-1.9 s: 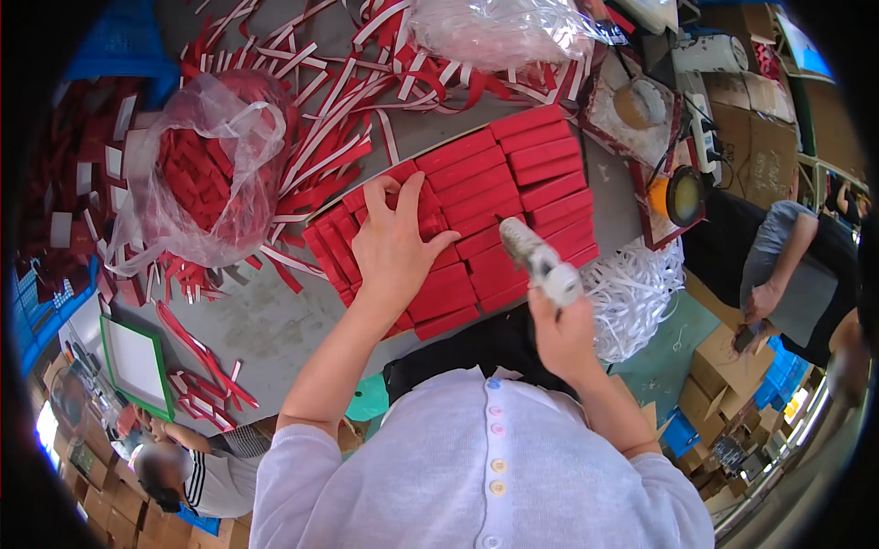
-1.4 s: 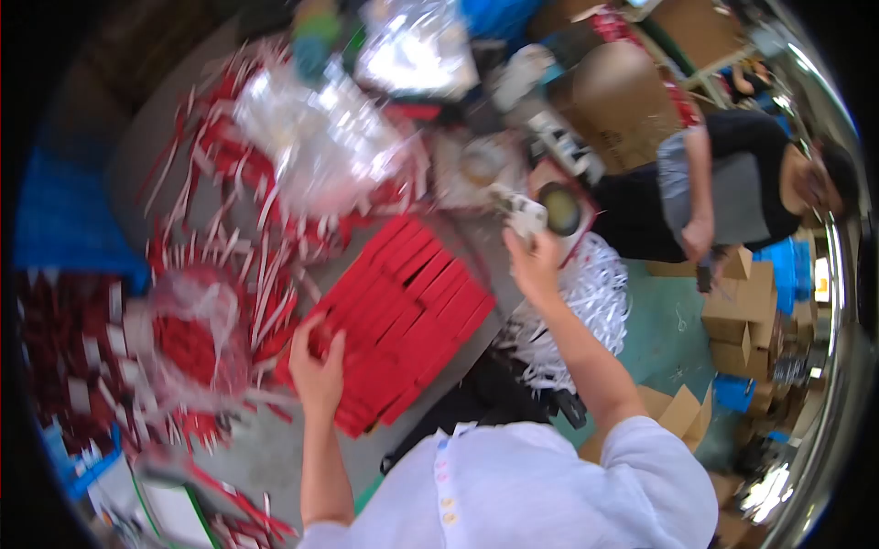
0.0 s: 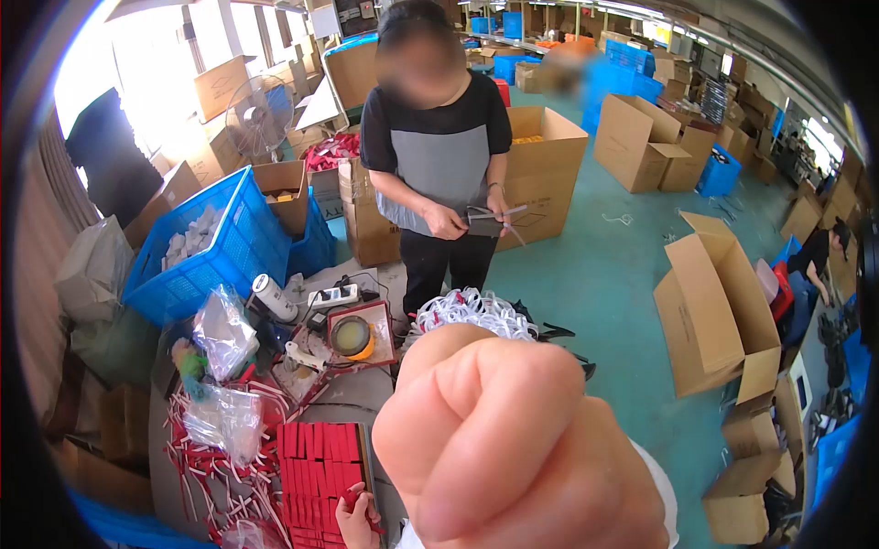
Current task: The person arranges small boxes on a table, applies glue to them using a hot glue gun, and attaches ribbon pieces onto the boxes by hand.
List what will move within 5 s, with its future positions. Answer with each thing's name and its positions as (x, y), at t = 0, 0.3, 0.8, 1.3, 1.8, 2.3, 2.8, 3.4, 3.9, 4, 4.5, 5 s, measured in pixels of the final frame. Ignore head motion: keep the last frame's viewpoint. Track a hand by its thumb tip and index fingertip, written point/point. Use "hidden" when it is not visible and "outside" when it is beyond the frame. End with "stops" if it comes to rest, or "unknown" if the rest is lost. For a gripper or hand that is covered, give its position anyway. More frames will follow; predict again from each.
red ribbon bow: hidden hidden hidden (310, 500) (295, 487) (285, 474) stops
red ribbon bow: hidden hidden (343, 516) (324, 521) (281, 505) (278, 504) (276, 502) (276, 503) (281, 500) stops
left hand: (363, 494)/(359, 486) (379, 494)/(378, 484) (312, 494)/(312, 474) (290, 507)/(293, 494) (281, 492)/(289, 492) (281, 481)/(281, 490) (275, 496)/(274, 498) (276, 495)/(275, 496) (283, 488)/(276, 484) (286, 492)/(287, 487) (287, 487)/(289, 489) (284, 483)/(286, 488)
right hand: outside outside (328, 482)/(330, 477) (305, 496)/(301, 490) (278, 470)/(274, 471) (277, 462)/(274, 457) (286, 472)/(277, 471) (286, 469)/(278, 469) (271, 472)/(270, 472) (274, 470)/(274, 470) (282, 474)/(283, 474) (285, 467)/(289, 466)

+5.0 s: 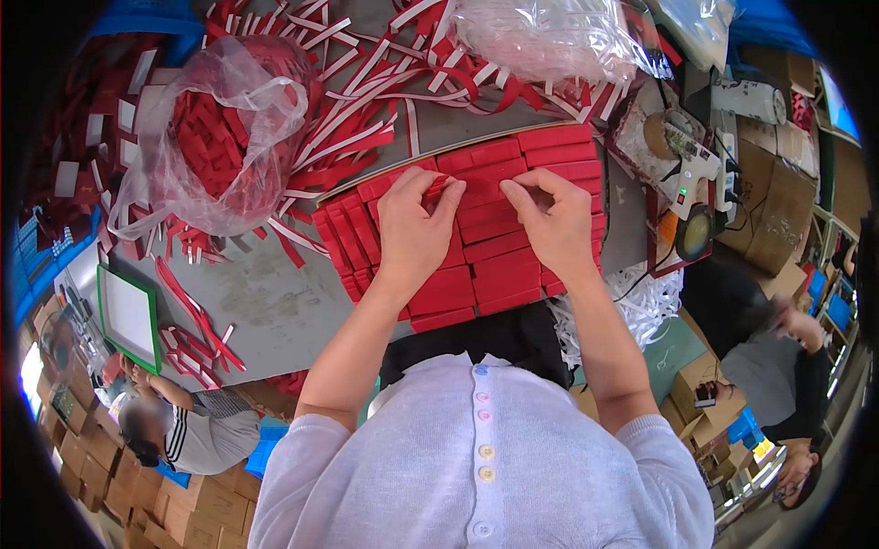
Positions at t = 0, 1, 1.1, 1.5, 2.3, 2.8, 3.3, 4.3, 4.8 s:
red ribbon bow: hidden hidden hidden hidden (434, 229) (442, 236) (477, 236) (490, 195) (490, 195)
red ribbon bow: (434, 194) (401, 173) (384, 176) (384, 178) (435, 264) (438, 271) (424, 227) (382, 197) hidden
left hand: (469, 188)/(454, 185) (426, 164)/(418, 160) (408, 164)/(401, 159) (408, 169)/(401, 164) (415, 194)/(457, 170) (415, 200)/(460, 186) (465, 226)/(459, 224) (409, 190)/(403, 186) (458, 239)/(463, 230)
right hand: (512, 185)/(514, 185) (523, 185)/(523, 163) (511, 198)/(503, 172) (505, 199)/(499, 177) (463, 251)/(465, 233) (474, 252)/(478, 242) (506, 243)/(505, 231) (512, 221)/(503, 199) (516, 226)/(515, 201)

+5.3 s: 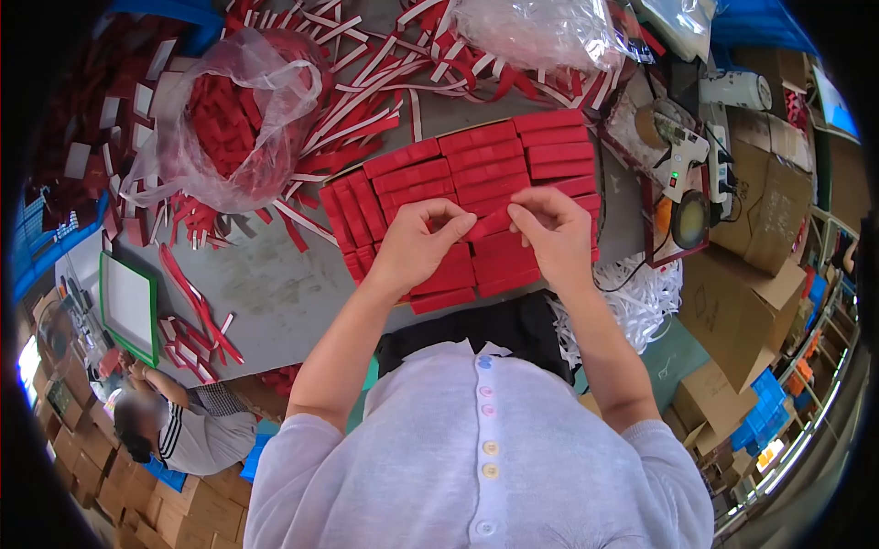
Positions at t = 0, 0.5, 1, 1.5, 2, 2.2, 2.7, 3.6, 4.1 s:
red ribbon bow: (489, 224) (493, 188) stops
red ribbon bow: hidden hidden (384, 180) (429, 221) (490, 243) (501, 240) (499, 205) (493, 207) (493, 207)
left hand: (475, 219)/(473, 227) (479, 189)/(464, 189) (417, 162)/(415, 164) (409, 174)/(418, 148) (485, 240)/(491, 246) (490, 239)/(483, 246) (476, 205)/(463, 206) (468, 224)/(457, 208) (467, 221)/(458, 206)
right hand: (516, 207)/(518, 199) (520, 189)/(523, 181) (508, 213)/(502, 191) (499, 220)/(502, 194) (518, 235)/(514, 222) (515, 238)/(512, 224) (527, 201)/(536, 187) (514, 227)/(507, 210) (505, 217)/(499, 195)

